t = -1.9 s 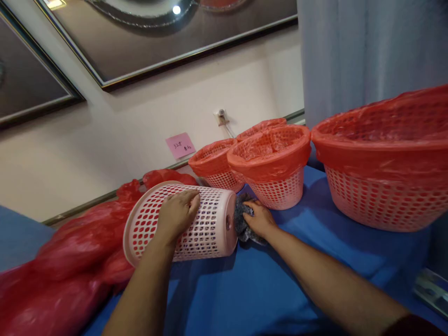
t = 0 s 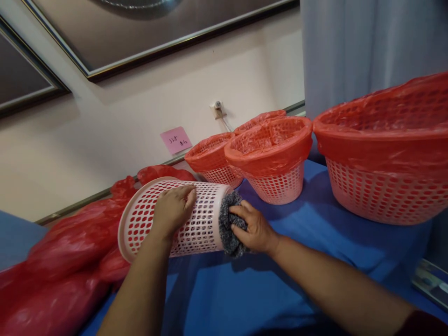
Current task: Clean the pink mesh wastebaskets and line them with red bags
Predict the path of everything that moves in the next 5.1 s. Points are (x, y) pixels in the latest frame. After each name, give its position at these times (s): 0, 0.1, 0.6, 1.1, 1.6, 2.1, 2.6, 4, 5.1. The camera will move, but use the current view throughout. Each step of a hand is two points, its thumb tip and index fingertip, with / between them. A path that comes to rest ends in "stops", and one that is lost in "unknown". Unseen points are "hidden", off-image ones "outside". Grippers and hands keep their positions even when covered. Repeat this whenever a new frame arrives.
gray speckled cleaning cloth: (232, 224) (237, 234) (246, 247) (243, 246) (242, 235) (239, 229) (239, 232) (239, 210) (227, 223)
right hand: (234, 224)/(225, 209) (237, 235)/(227, 226) (238, 240)/(227, 229) (240, 240)/(233, 231) (239, 233)/(237, 218) (238, 230)/(233, 217) (238, 233)/(233, 221) (238, 208)/(236, 193) (233, 237)/(220, 224)

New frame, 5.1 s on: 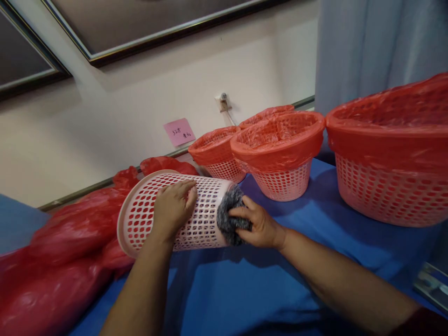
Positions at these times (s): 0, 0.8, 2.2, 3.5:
gray speckled cleaning cloth: (231, 217) (246, 236) (239, 222) (252, 236)
right hand: (236, 230)/(224, 217) (242, 231)/(237, 221) (239, 227)/(227, 217) (244, 227)/(237, 226)

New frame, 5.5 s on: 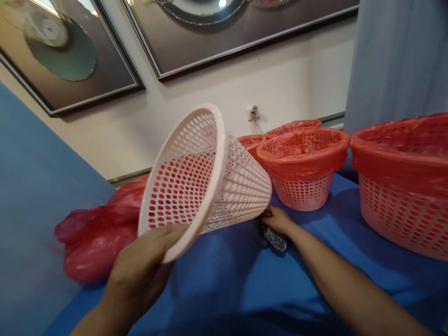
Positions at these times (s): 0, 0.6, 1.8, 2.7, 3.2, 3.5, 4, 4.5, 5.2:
unlined pale pink mesh wastebasket: (209, 183) (227, 205) (232, 204) (235, 198) (229, 202) (233, 201) (230, 201) (235, 198) (236, 197)
gray speckled cleaning cloth: (273, 237) (266, 207) (245, 238) (242, 239) (247, 226) (244, 238) (251, 224) (238, 238) (247, 226)
left hand: (179, 246)/(191, 235) (226, 254)/(222, 257) (211, 239)/(212, 248) (225, 243)/(231, 245) (206, 235)/(208, 243) (232, 248)/(237, 244) (203, 233)/(207, 242) (225, 240)/(229, 245) (232, 242)/(236, 252)
right hand: (262, 220)/(257, 211) (265, 210)/(264, 198) (250, 247)/(241, 237) (245, 248)/(236, 234) (256, 236)/(247, 230) (247, 247)/(239, 232) (259, 234)/(251, 229) (243, 248)/(233, 235) (248, 242)/(246, 230)

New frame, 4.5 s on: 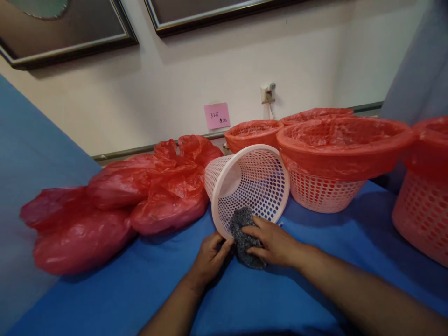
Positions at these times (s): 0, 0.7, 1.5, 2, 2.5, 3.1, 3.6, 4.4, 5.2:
gray speckled cleaning cloth: (246, 237) (256, 223) (260, 223) (253, 236) (245, 236) (242, 236) (256, 225) (254, 227) (251, 230)
left hand: (233, 240)/(237, 246) (241, 243)/(245, 254) (243, 250)/(248, 249) (218, 231)/(219, 246) (241, 248)/(248, 251) (222, 232)/(224, 244) (241, 249)/(239, 255) (239, 243)/(240, 250) (238, 239)/(240, 246)
right hand: (252, 250)/(241, 233) (258, 242)/(255, 227) (266, 235)/(257, 223) (261, 240)/(248, 237) (257, 250)/(237, 236) (255, 257)/(235, 243) (268, 240)/(249, 223) (266, 244)/(247, 238) (262, 245)/(243, 233)

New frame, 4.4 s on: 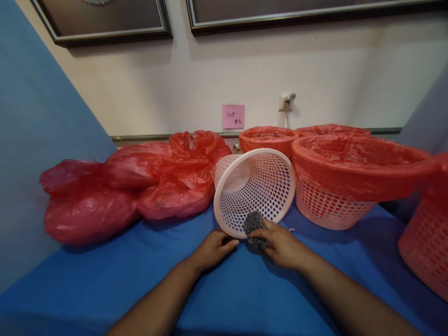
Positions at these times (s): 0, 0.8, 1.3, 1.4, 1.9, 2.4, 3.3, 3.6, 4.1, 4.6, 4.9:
gray speckled cleaning cloth: (255, 230) (252, 232) (256, 224) (250, 229) (269, 216) (274, 211) (255, 225) (270, 221) (255, 238) (253, 246) (278, 210)
left hand: (240, 242)/(240, 249) (239, 237)/(240, 245) (230, 231)/(229, 239) (241, 241)/(237, 249) (223, 222)/(220, 234) (229, 229)/(230, 234) (233, 232)/(234, 236) (229, 229)/(227, 237) (238, 236)/(235, 246) (236, 234)/(233, 244) (228, 226)/(225, 234)
right hand: (266, 248)/(248, 239) (262, 248)/(245, 233) (266, 240)/(251, 227) (257, 248)/(243, 231) (279, 226)/(266, 221) (279, 222)/(267, 219) (262, 240)/(249, 228) (276, 228)/(263, 220) (260, 244)/(248, 231) (252, 251)/(240, 237) (284, 221)/(272, 212)

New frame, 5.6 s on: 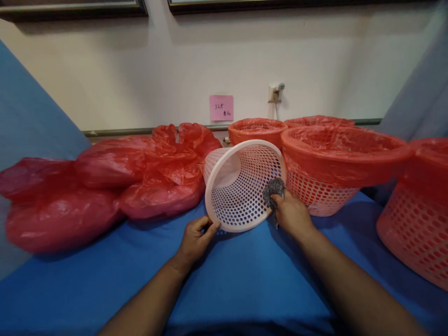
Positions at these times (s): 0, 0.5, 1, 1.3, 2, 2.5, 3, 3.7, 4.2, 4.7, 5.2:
gray speckled cleaning cloth: (274, 196) (270, 201) (262, 209) (242, 238) (246, 223) (241, 231) (256, 207) (251, 213) (247, 217) (256, 207) (259, 204)
left hand: (220, 222)/(219, 229) (211, 217)/(205, 231) (221, 223)/(220, 231) (216, 221)/(214, 231) (227, 228)/(226, 236) (230, 234)/(232, 237) (223, 226)/(223, 231) (214, 221)/(213, 230) (225, 226)/(224, 230) (218, 224)/(216, 233) (216, 220)/(213, 229)
right hand: (279, 208)/(267, 200) (276, 212)/(264, 204) (267, 215)/(256, 206) (246, 238)/(234, 225) (255, 231)/(242, 219) (244, 239)/(232, 225) (262, 220)/(252, 209) unknown

